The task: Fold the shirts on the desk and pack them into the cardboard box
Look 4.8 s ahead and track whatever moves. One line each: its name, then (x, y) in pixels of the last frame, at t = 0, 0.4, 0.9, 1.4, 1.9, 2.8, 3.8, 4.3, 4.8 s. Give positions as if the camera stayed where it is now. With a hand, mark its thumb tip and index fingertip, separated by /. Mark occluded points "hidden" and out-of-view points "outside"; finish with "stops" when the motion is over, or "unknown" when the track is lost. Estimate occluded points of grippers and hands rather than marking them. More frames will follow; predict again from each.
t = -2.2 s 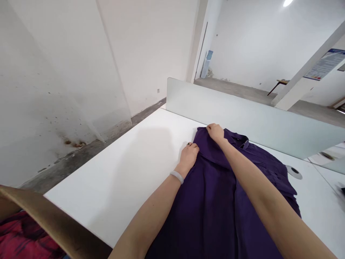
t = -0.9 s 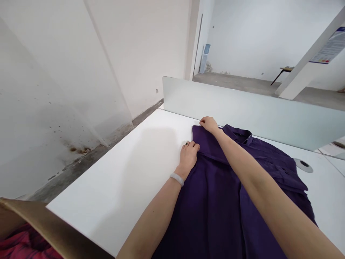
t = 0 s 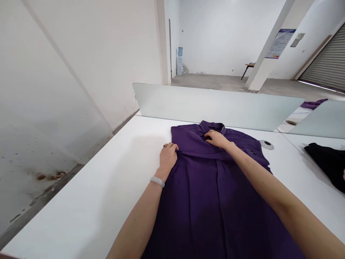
left hand: (172, 151)/(178, 150) (173, 152)/(178, 151) (173, 152)/(179, 150) (173, 151)/(178, 150) (173, 151)/(178, 148) (185, 152)/(184, 153) (182, 152)/(180, 144) stops
right hand: (206, 141)/(204, 138) (210, 135)/(208, 136) (243, 143)/(241, 143) (250, 151)/(254, 151) (259, 145)/(259, 142) (261, 152)/(257, 151) (254, 151)/(251, 147) stops

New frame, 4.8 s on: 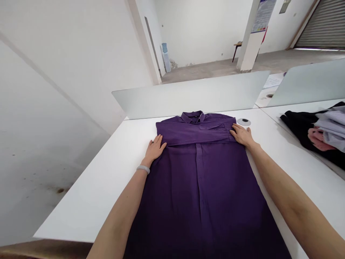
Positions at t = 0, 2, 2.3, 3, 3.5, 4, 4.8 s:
purple button-up shirt: (199, 173) (203, 190) (201, 190) (199, 207) (198, 201) (200, 192) (201, 194)
left hand: (165, 144)/(163, 137) (129, 256)/(122, 232) outside outside outside outside outside
right hand: (230, 131)/(229, 128) outside outside outside outside outside outside

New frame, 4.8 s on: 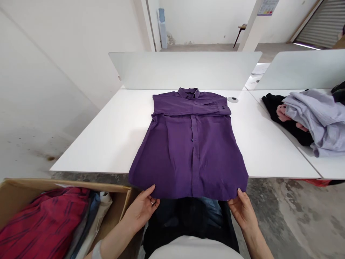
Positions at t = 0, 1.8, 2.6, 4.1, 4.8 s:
purple button-up shirt: (191, 140) (191, 116) (193, 115) (191, 109) (192, 109)
left hand: (155, 187)/(151, 185) (148, 96)/(153, 101) (167, 85)/(168, 89) (152, 118)/(152, 123) (152, 119)/(148, 125)
right hand: (237, 188)/(237, 189) (256, 106)/(258, 106) (211, 92)/(211, 92) (230, 119)/(232, 123) (238, 120)/(238, 125)

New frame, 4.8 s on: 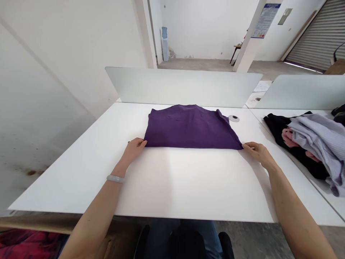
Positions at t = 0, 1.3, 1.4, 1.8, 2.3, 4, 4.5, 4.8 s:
purple button-up shirt: (191, 129) (193, 141) (193, 140) (191, 141) (191, 141) (202, 151) (182, 146) (176, 147)
left hand: (146, 141)/(142, 148) (149, 141)/(145, 138) (148, 142)/(145, 138) (146, 141)/(145, 137) (160, 130)/(156, 125) (186, 144)/(184, 135) (198, 191)/(194, 172) (198, 192)/(194, 172)
right hand: (242, 145)/(243, 149) (225, 129)/(229, 128) (225, 126)/(228, 127) (234, 126)/(232, 126) (223, 129)/(223, 126) (240, 143)/(239, 143) unknown

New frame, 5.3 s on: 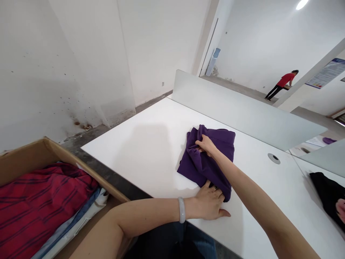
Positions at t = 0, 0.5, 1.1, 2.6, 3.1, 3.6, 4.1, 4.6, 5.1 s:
purple button-up shirt: (209, 158) (208, 159) (209, 156) (227, 184) (222, 183) (225, 184) (225, 184) (226, 183) (227, 186)
left hand: (232, 217)/(221, 198) (231, 217)/(220, 200) (205, 217)/(203, 188) (214, 196)/(206, 187) (202, 151)/(199, 148) (206, 161)/(205, 150) (208, 215)/(213, 194) (190, 207)/(196, 210) (192, 207)/(193, 195)
right hand: (195, 143)/(197, 139) (188, 147)/(187, 142) (201, 171)/(192, 169) (254, 238)/(243, 230) (252, 236)/(241, 228) (253, 237)/(242, 228) (252, 238)/(241, 229) (258, 241)/(255, 240) (266, 216)/(259, 207)

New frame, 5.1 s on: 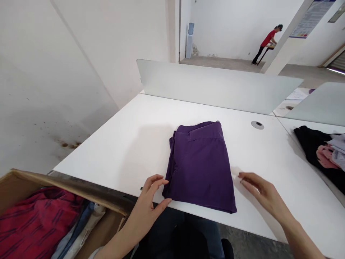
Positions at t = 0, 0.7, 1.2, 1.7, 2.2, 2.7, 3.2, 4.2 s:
purple button-up shirt: (201, 167) (199, 181) (153, 202) outside outside outside outside outside
left hand: (166, 197)/(168, 185) (177, 223)/(183, 222) unknown
right hand: (243, 184)/(238, 177) (206, 139)/(209, 137) unknown

